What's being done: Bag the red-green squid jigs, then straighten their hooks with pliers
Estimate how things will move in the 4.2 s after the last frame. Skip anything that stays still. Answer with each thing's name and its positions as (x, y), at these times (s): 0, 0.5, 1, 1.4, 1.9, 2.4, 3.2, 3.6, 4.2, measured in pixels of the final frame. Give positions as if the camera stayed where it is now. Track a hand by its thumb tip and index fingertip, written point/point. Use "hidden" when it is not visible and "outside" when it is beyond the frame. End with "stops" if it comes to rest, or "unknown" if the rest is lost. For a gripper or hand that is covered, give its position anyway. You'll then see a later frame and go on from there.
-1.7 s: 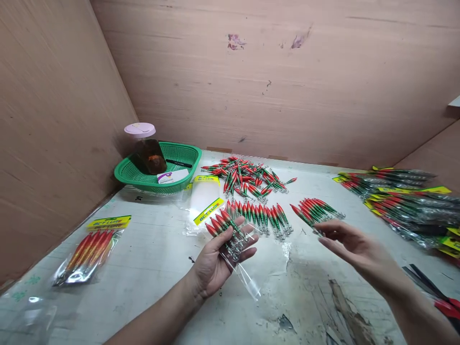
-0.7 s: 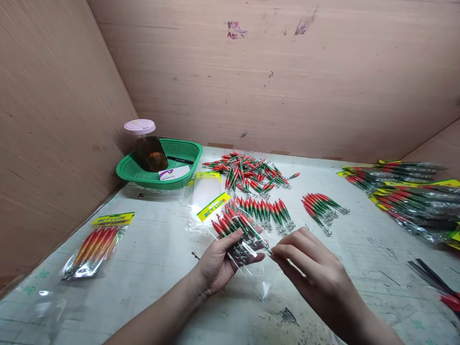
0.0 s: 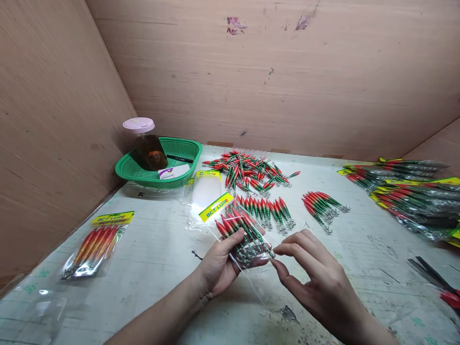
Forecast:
clear plastic bag with yellow header: (237, 236) (241, 237) (265, 268) (264, 266) (264, 267) (262, 265) (268, 272) (264, 274) (269, 279)
red-green squid jig: (253, 229) (253, 229) (276, 258) (276, 262) (274, 262) (273, 262) (279, 268) (276, 268) (283, 278)
left hand: (245, 228)/(256, 227) (251, 233)/(262, 234) (279, 281)/(278, 275) (272, 304)/(253, 262) (265, 298)/(244, 259) (269, 304)/(245, 259) (232, 296)/(248, 263) (256, 323)/(264, 330) (253, 312)/(257, 323)
right hand: (278, 255)/(273, 255) (281, 249)/(278, 250) (291, 295)/(289, 309) (278, 294)/(281, 310) (266, 335)/outside (253, 318)/(251, 323) (354, 307)/(342, 281) (301, 339)/(285, 334) (298, 315)/(295, 325)

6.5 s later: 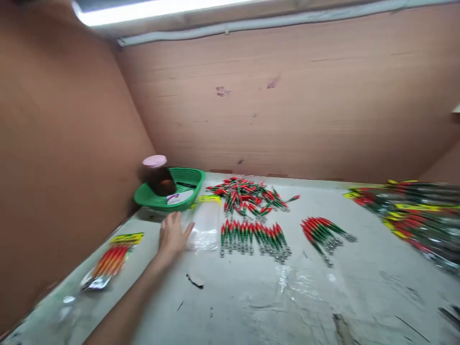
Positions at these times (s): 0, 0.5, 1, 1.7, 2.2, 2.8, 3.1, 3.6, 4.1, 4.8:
clear plastic bag with yellow header: (204, 225) (199, 221) (279, 271) (232, 242) (228, 244) (243, 252) (244, 253) (240, 262) (233, 268) (233, 260)
red-green squid jig: (315, 244) (315, 244) (315, 244) (313, 247) (258, 308) (250, 264) (251, 262) (237, 264) (291, 271) (343, 300)
left hand: (191, 224)/(185, 216) (189, 211)/(188, 215) unknown

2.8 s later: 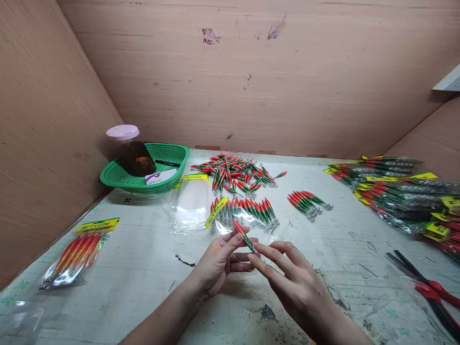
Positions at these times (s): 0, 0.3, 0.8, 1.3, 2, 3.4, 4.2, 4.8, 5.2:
clear plastic bag with yellow header: (237, 228) (238, 229) (234, 238) (226, 243) (226, 236) (232, 237) (234, 240) (245, 240) (239, 250)
red-green squid jig: (245, 239) (247, 237) (232, 240) (283, 240) (324, 259) (324, 259) (322, 258) (263, 254) (240, 256)
left hand: (247, 236)/(248, 231) (239, 228)/(252, 231) (246, 237)/(257, 235) (234, 233)/(243, 230) (242, 237)/(238, 232) (249, 248)/(244, 240) (238, 241)/(245, 239) (252, 247)/(259, 246) (253, 248)/(256, 238)
right hand: (270, 269)/(248, 257) (276, 264)/(255, 252) (257, 261)/(245, 245) (288, 231)/(280, 217) (365, 258)/(350, 249) (415, 324)/(386, 290) (335, 276)/(335, 281) (286, 279)/(281, 274) (265, 273)/(261, 260)

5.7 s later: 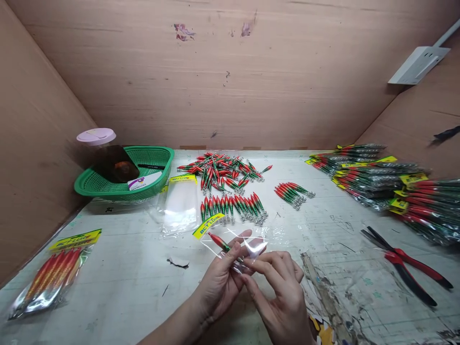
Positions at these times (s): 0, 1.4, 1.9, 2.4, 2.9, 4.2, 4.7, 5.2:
clear plastic bag with yellow header: (229, 246) (219, 243) (220, 242) (222, 242) (221, 245) (224, 246) stops
red-green squid jig: (224, 246) (210, 241) (213, 240) (212, 240) (212, 242) (218, 250) stops
red-green squid jig: (259, 204) hidden (218, 230) (218, 233) (220, 235) (220, 245) stops
red-green squid jig: hidden (251, 206) (251, 206) (255, 206) hidden (225, 241) stops
left hand: (241, 241)/(248, 232) (214, 223)/(230, 216) (220, 226)/(235, 219) (221, 227)/(230, 217) (222, 228)/(231, 218) (235, 235)/(238, 228) stops

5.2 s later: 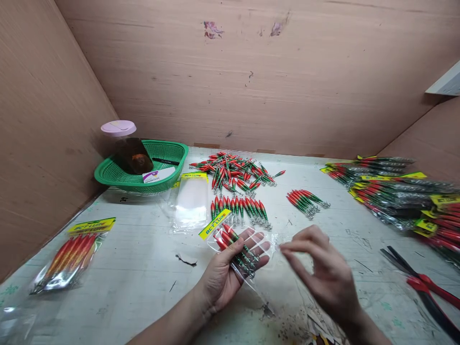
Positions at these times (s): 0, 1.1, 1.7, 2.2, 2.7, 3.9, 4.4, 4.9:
clear plastic bag with yellow header: (236, 249) (234, 249) (235, 249) (231, 247) (233, 248) (259, 268) (259, 267) (259, 271)
red-green squid jig: (229, 252) (225, 248) (225, 250) (222, 249) (223, 248) (248, 260) (248, 264) (249, 269)
red-green squid jig: (234, 246) (232, 244) (232, 246) (228, 243) (229, 243) (253, 258) (253, 262) (254, 267)
red-green squid jig: (239, 242) (235, 238) (235, 241) (232, 238) (232, 238) (260, 257) (260, 262) (260, 266)
red-green squid jig: (263, 211) (265, 251) (242, 237) (238, 234) (238, 234) (265, 256) (265, 261) (265, 265)
red-green squid jig: (258, 211) (258, 211) (258, 211) (264, 212) (295, 288) (271, 257) (270, 261) (270, 264)
left hand: (243, 237)/(252, 230) (239, 234)/(248, 226) (240, 236)/(250, 229) (236, 232)/(243, 224) (237, 234)/(245, 226) (271, 268)/(270, 258) (266, 304)/(274, 269) (250, 310)/(241, 274)
right hand: (283, 245)/(278, 244) (294, 278)/(282, 274) (278, 257)/(274, 262) (272, 225)/(268, 225) (337, 334)/(335, 315) (293, 292)/(283, 296) (280, 294)/(279, 310) (267, 316)/(262, 323)

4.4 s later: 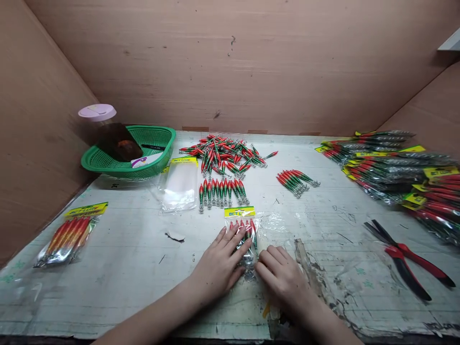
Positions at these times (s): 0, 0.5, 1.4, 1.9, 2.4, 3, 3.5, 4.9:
clear plastic bag with yellow header: (243, 241) (243, 246) (242, 236) (243, 233) (244, 242) (243, 243) (242, 244) (243, 255)
red-green squid jig: (232, 240) (233, 244) hidden hidden (234, 236) (233, 240) (232, 240) (232, 250)
red-green squid jig: (237, 238) (238, 242) hidden hidden (240, 235) (239, 239) (237, 239) (237, 250)
red-green squid jig: (243, 237) (243, 241) hidden hidden (245, 236) (244, 239) (242, 240) (243, 250)
red-green squid jig: (248, 236) (248, 240) hidden hidden (250, 236) (249, 239) (248, 239) (249, 250)
red-green squid jig: (252, 236) (253, 239) hidden hidden (256, 237) (255, 239) (254, 239) (255, 250)
left hand: (247, 272)/(257, 243) (233, 277)/(228, 249) (233, 270)/(252, 245) (230, 261)/(246, 241) (229, 273)/(220, 249) (232, 273)/(219, 252) (229, 276)/(220, 252) (222, 297)/(234, 304)
right hand: (259, 264)/(259, 277) (246, 282)/(242, 287) (245, 263)/(239, 256) (234, 260)/(235, 249) (250, 281)/(244, 284) (236, 296)/(234, 305) (231, 288)/(229, 297) (280, 317)/(263, 310)

